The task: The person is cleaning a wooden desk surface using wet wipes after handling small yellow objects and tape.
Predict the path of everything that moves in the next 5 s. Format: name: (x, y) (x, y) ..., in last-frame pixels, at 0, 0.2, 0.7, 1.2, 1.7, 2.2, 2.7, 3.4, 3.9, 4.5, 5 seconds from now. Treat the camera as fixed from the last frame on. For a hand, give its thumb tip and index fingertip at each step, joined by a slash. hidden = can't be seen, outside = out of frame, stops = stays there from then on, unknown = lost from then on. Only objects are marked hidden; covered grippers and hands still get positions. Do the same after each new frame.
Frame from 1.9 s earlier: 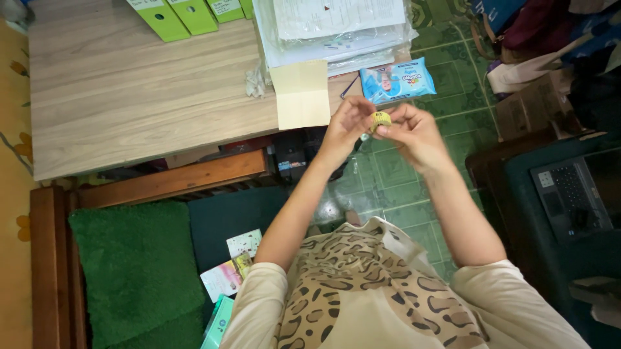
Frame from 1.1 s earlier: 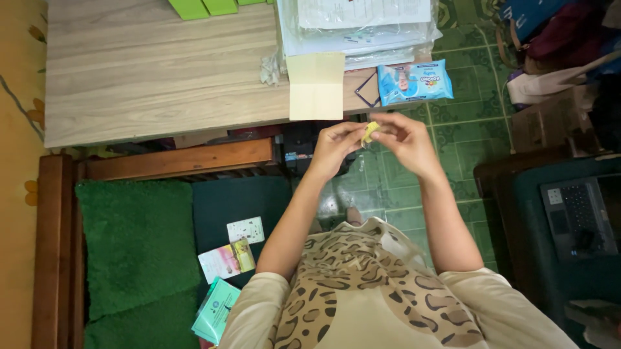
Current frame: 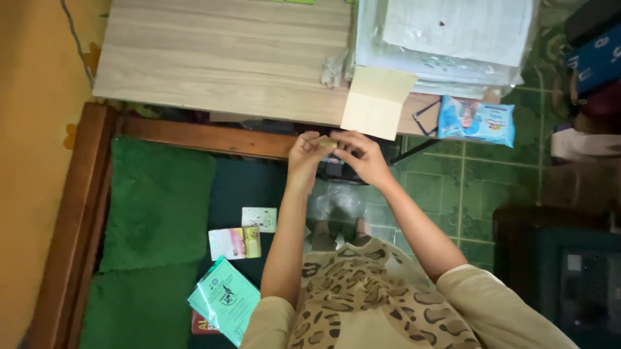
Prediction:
rolled yellow measuring tape: (328, 144) (316, 138) (301, 125) (287, 121) (260, 125) (209, 91) (178, 31) (300, 26) (327, 34) stops
crumpled white wet wipe: (334, 70) (334, 70) (334, 70) (295, 101) (306, 81) (268, 52) (257, 36) (254, 42) (254, 42) (253, 40) outside
left hand: (329, 146)/(319, 134) (318, 141)/(315, 133) (297, 127)/(295, 124) (280, 125)/(279, 119) (258, 130)/(257, 125) (217, 92)/(210, 90) (189, 36)/(175, 26) (304, 41)/(295, 21) (331, 55)/(320, 20) (157, 62)/(140, 60) (173, 55)/(151, 46)
right hand: (337, 152)/(333, 136) (325, 144)/(321, 134) (327, 97)/(329, 77) (309, 113)/(293, 108) (322, 67)/(308, 69) (291, 35)/(265, 38) (242, 47)/(252, 28) (300, 32)/(311, 24) (330, 56)/(337, 43) (246, 54)/(247, 26) outside

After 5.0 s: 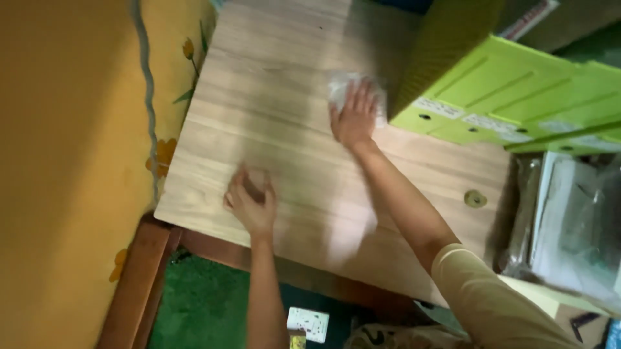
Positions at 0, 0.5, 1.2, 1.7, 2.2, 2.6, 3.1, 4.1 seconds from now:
crumpled white wet wipe: (355, 95) (301, 47) (379, 55) (255, 72) (292, 14) (295, 49) (349, 22) (387, 37)
left hand: (269, 182)/(244, 170) (280, 186)/(252, 171) (223, 154)/(196, 144) (228, 157)/(202, 147) (227, 155)/(201, 147) (225, 158)/(199, 149) (225, 157)/(194, 144) (228, 146)/(201, 127)
right hand: (332, 105)/(355, 80) (286, 61)/(284, 35) (356, 40)/(369, 26) (236, 108)/(225, 85) (267, 36)/(273, 5) (309, 40)/(313, 36) (307, 23)/(327, 7) (363, 29)/(375, 20)

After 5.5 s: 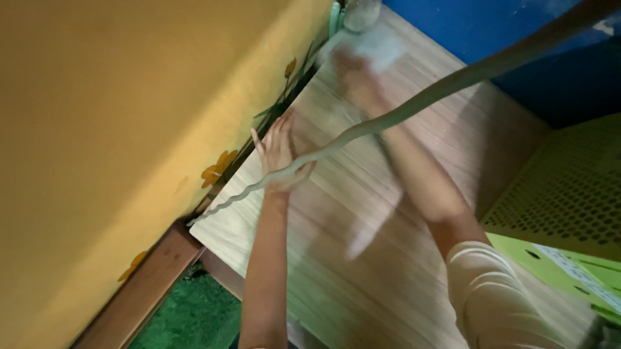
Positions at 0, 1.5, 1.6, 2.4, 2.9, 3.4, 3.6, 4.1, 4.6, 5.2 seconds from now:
crumpled white wet wipe: (363, 50) (481, 99) (449, 89) (481, 95) (293, 94) (413, 131) (361, 189) (320, 79) (386, 153) (433, 75)
left hand: (317, 156)/(292, 118) (314, 154)/(286, 116) (314, 154)/(287, 116) (308, 153)/(286, 119) (307, 149)/(283, 117) (304, 148)/(278, 119) (301, 146)/(278, 117) (265, 179)/(258, 169) (260, 177)/(254, 169) (261, 183)/(253, 163)
right hand: (372, 54)/(352, 53) (439, 101)/(469, 85) (403, 81)/(427, 60) (451, 84)/(477, 81) (359, 54)/(371, 42) (409, 164)/(399, 155) (348, 233)/(334, 211) (290, 133)/(283, 114) (340, 181)/(359, 147) (407, 88)/(415, 68)

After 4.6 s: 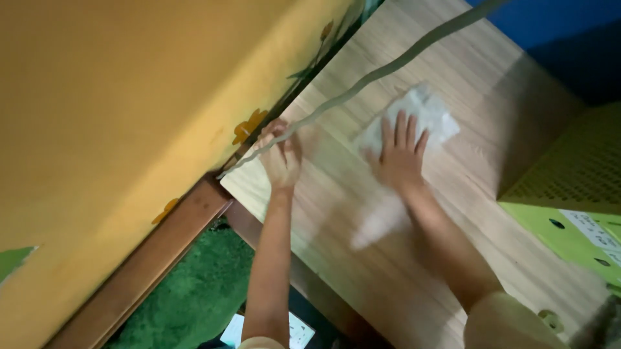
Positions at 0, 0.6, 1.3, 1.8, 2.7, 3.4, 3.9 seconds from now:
crumpled white wet wipe: (412, 121) (466, 47) (326, 100) (403, 104) (389, 107) (508, 95) (375, 80)
right hand: (364, 148)/(386, 115) (438, 59)/(448, 39) (304, 135)/(301, 116) (414, 90)/(417, 80) (376, 126)/(388, 94) (497, 95)/(518, 80) (382, 101)/(381, 78)

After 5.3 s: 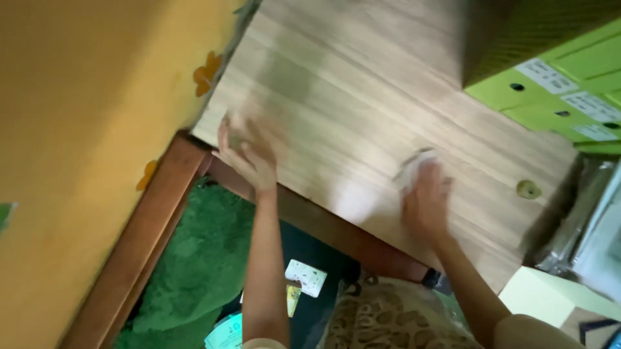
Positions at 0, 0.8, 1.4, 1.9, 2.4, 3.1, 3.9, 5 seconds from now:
crumpled white wet wipe: (418, 171) (244, 124) (387, 173) (242, 79) (263, 139) (359, 38) (498, 173) (299, 144)
left hand: (250, 137)/(234, 117) (233, 138)/(207, 132) (232, 133)/(204, 131) (238, 130)/(210, 119) (233, 132)/(201, 126) (243, 129)/(205, 121) (281, 132)/(241, 122) (299, 221)/(272, 208)
right hand: (404, 188)/(422, 165) (258, 68)/(245, 49) (405, 188)/(391, 170) (259, 92)/(244, 75) (280, 163)/(265, 156) (334, 56)/(357, 34) (464, 175)/(501, 163) (300, 169)/(293, 147)

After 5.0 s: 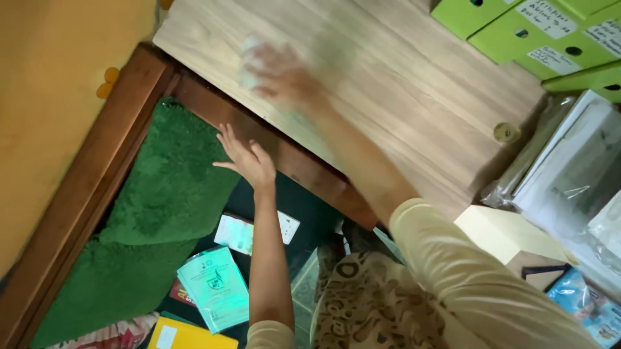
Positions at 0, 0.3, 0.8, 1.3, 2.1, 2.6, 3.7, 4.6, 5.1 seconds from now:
rolled yellow measuring tape: (506, 133) (506, 133) (506, 133) (476, 116) (415, 83) (422, 78) stops
crumpled white wet wipe: (258, 64) (299, 101) (435, 172) (456, 190) (445, 61) (515, 99) (417, 105) (368, 76) (403, 196)
left hand: (252, 140)/(225, 123) (278, 113)/(265, 97) (395, 132)/(384, 103) (487, 147)/(502, 127) (399, 87)/(399, 75) (447, 117)/(451, 93) (352, 138)/(349, 111) (333, 122)/(322, 93) (372, 158)/(364, 130)
right hand: (260, 92)/(252, 66) (303, 125)/(300, 100) (411, 186)/(444, 168) (407, 197)/(427, 174) (426, 81)/(447, 61) (481, 95)/(514, 92) (390, 132)/(412, 108) (356, 105)/(365, 80) (413, 213)/(411, 197)

